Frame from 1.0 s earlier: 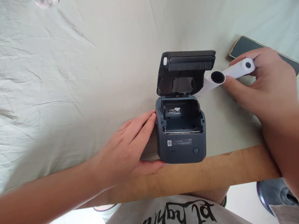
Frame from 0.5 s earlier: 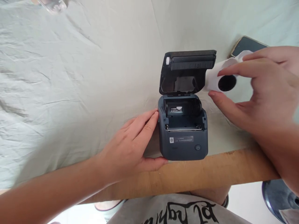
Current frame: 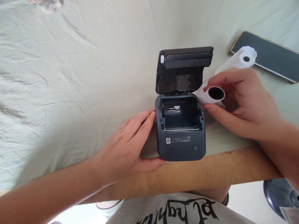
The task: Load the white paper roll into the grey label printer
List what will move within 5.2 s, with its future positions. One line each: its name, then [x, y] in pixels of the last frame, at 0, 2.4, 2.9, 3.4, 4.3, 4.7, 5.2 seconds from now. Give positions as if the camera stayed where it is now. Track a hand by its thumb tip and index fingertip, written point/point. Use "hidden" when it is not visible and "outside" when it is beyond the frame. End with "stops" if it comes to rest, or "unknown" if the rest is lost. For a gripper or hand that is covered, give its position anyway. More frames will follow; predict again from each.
thin white paper roll with wide black core: [210, 95] [179, 121] [184, 124] [187, 141] stops
left hand: [163, 156]/[162, 107] [165, 156]/[170, 123] [160, 154]/[173, 138] [162, 155]/[174, 139] [159, 153]/[167, 121] [164, 155]/[162, 116] [169, 158]/[164, 113]
right hand: [203, 103]/[201, 89] [188, 136]/[192, 140] [203, 103]/[205, 64] [207, 115]/[191, 93] [190, 119]/[178, 97] [196, 106]/[189, 99] [195, 106]/[188, 99]

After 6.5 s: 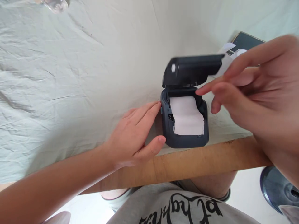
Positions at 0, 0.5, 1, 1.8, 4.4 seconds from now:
thin white paper roll with wide black core: [185, 113] [185, 110] [246, 85] [207, 79] [207, 79]
thick white paper roll with narrow core: [230, 57] [230, 57] [230, 57] [230, 57] [188, 112]
left hand: [161, 138]/[166, 103] [163, 138]/[165, 106] [162, 136]/[169, 104] [159, 133]/[166, 105] [165, 146]/[176, 111]

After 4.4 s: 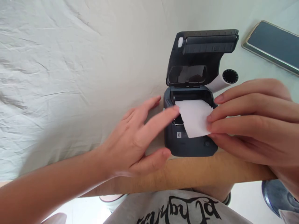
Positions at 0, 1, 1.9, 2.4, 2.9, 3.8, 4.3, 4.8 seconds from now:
thick white paper roll with narrow core: [195, 116] [195, 135] [197, 135] [197, 135] [197, 135] [231, 89] [252, 60] [252, 52]
left hand: [167, 154]/[181, 115] [172, 169]/[186, 145] [165, 148]/[171, 107] [171, 151]/[172, 107] [168, 154]/[172, 104] [165, 149]/[170, 108] [165, 145]/[168, 107] [164, 146]/[168, 108]
right hand: [207, 128]/[211, 133] [208, 117]/[212, 102] [209, 106]/[241, 127] [205, 123]/[224, 129] [223, 90]/[232, 99] unknown

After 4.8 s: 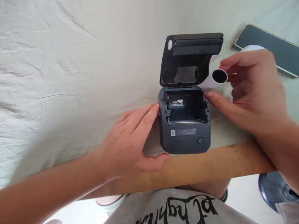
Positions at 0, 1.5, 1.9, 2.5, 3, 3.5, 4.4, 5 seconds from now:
thin white paper roll with wide black core: [214, 80] [222, 88] [224, 89] [215, 84] [228, 83] [188, 109] [191, 132] [192, 143]
left hand: [160, 145]/[162, 108] [160, 144]/[165, 107] [159, 144]/[168, 105] [157, 145]/[165, 106] [161, 145]/[164, 108] [162, 146]/[163, 108] [163, 150]/[177, 137] [162, 151]/[179, 120]

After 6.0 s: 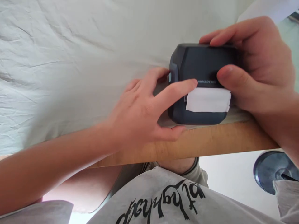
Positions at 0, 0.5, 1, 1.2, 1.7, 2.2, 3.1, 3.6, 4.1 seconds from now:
grey label printer: [201, 84] [202, 86] [197, 84] [197, 87] [203, 94] [199, 98] [200, 97] [202, 98] [204, 98]
left hand: [177, 123]/[192, 84] [175, 115]/[192, 74] [171, 115]/[187, 76] [174, 122]/[182, 60] [186, 136]/[171, 54] [180, 93]/[175, 64] [166, 117]/[187, 92] [176, 141]/[190, 85] [174, 126]/[176, 70]
right hand: [214, 75]/[199, 46] [210, 73]/[202, 47] [210, 73]/[200, 51] [212, 77]/[203, 52] [225, 82]/[217, 62] [213, 84]/[202, 68] [211, 76]/[206, 66] [209, 83]/[198, 54] [249, 38]/[282, 45]

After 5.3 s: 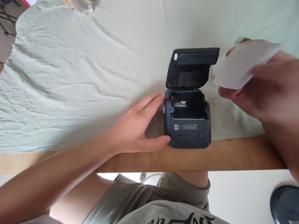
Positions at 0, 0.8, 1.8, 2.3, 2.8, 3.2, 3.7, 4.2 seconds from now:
thin white paper roll with wide black core: [241, 65] [211, 80] stops
thick white paper roll with narrow core: [233, 61] [233, 61] [225, 69] [238, 64] [233, 75] [187, 101] [190, 118] [191, 130]
left hand: [167, 136]/[168, 95] [164, 134]/[167, 94] [164, 135]/[166, 95] [164, 135]/[166, 95] [165, 137]/[167, 95] [167, 137]/[168, 95] [162, 153]/[184, 126] [156, 149]/[182, 132]
right hand: [227, 69]/[223, 66] [226, 69]/[242, 42] [205, 84]/[213, 64] [218, 71]/[229, 53] [220, 92]/[226, 75] [195, 98]/[197, 103] [212, 109]/[207, 102] [212, 93]/[224, 108]

